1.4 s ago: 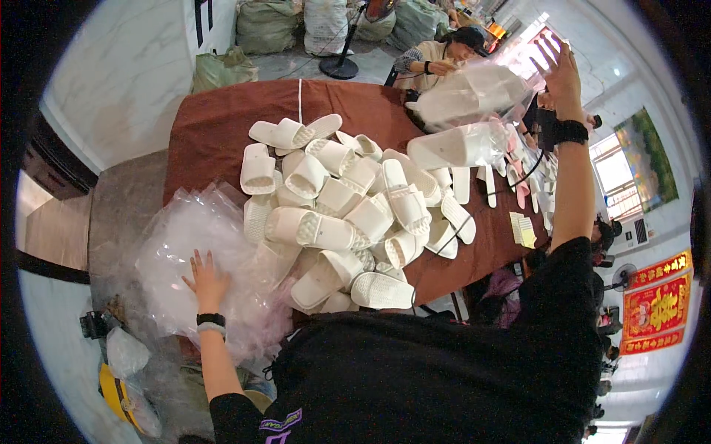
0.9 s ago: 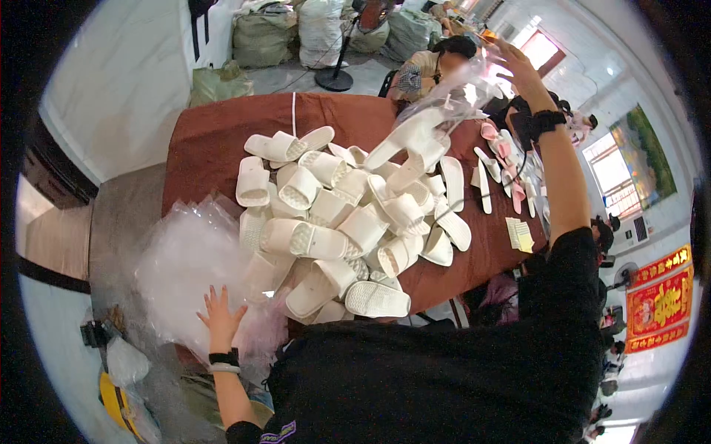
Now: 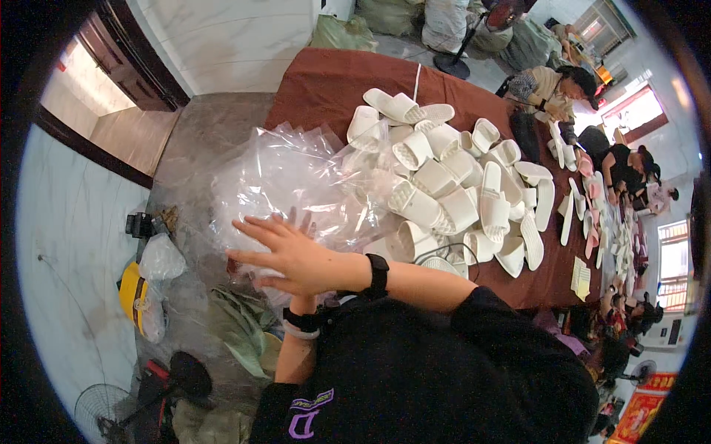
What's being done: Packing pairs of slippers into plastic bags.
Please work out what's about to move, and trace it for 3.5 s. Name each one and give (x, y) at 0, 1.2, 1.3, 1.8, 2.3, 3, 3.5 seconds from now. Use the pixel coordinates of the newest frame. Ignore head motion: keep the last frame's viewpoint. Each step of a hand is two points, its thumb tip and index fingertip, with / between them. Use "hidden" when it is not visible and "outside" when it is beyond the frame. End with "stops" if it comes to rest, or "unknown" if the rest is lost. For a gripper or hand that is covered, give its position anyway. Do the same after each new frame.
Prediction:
white slipper: hidden (412, 191) (422, 182) (417, 165) stops
left hand: (304, 248)/(288, 212) (260, 236)/(261, 223) (260, 239)/(261, 220) (249, 238)/(246, 209) (258, 223)/(251, 227) (253, 239)/(241, 238) (254, 229)/(225, 241)
right hand: (261, 277)/(233, 255) (415, 173)/(422, 172) (427, 163)/(434, 161) (357, 191)/(356, 168) (325, 241)/(317, 234) (345, 197)/(347, 193) (320, 232)/(303, 201)

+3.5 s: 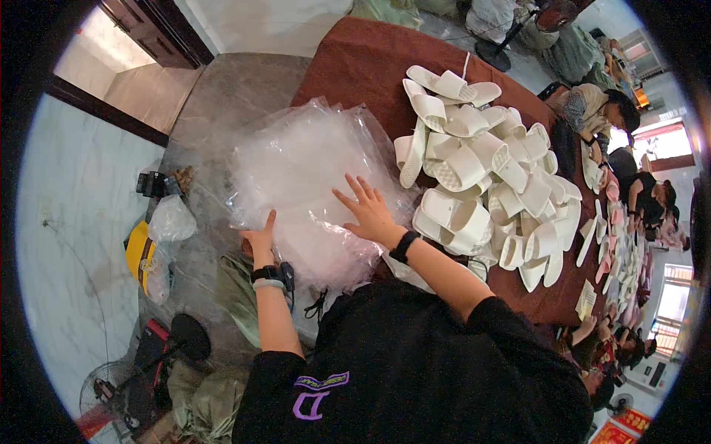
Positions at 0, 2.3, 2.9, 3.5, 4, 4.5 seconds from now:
stack of clear plastic bags: (314, 189) (274, 160) (534, 163) (598, 287) (611, 281) (600, 277)
left hand: (275, 211)/(242, 220) (221, 203)/(222, 201) (410, 110)/(415, 89) (582, 202)/(587, 194) (560, 215)/(568, 211) (598, 210)/(599, 195)
right hand: (348, 225)/(334, 191) (404, 228)/(403, 207) (498, 244)/(541, 219) (544, 241)/(556, 228) (553, 271)/(554, 261) (576, 293)/(574, 285)

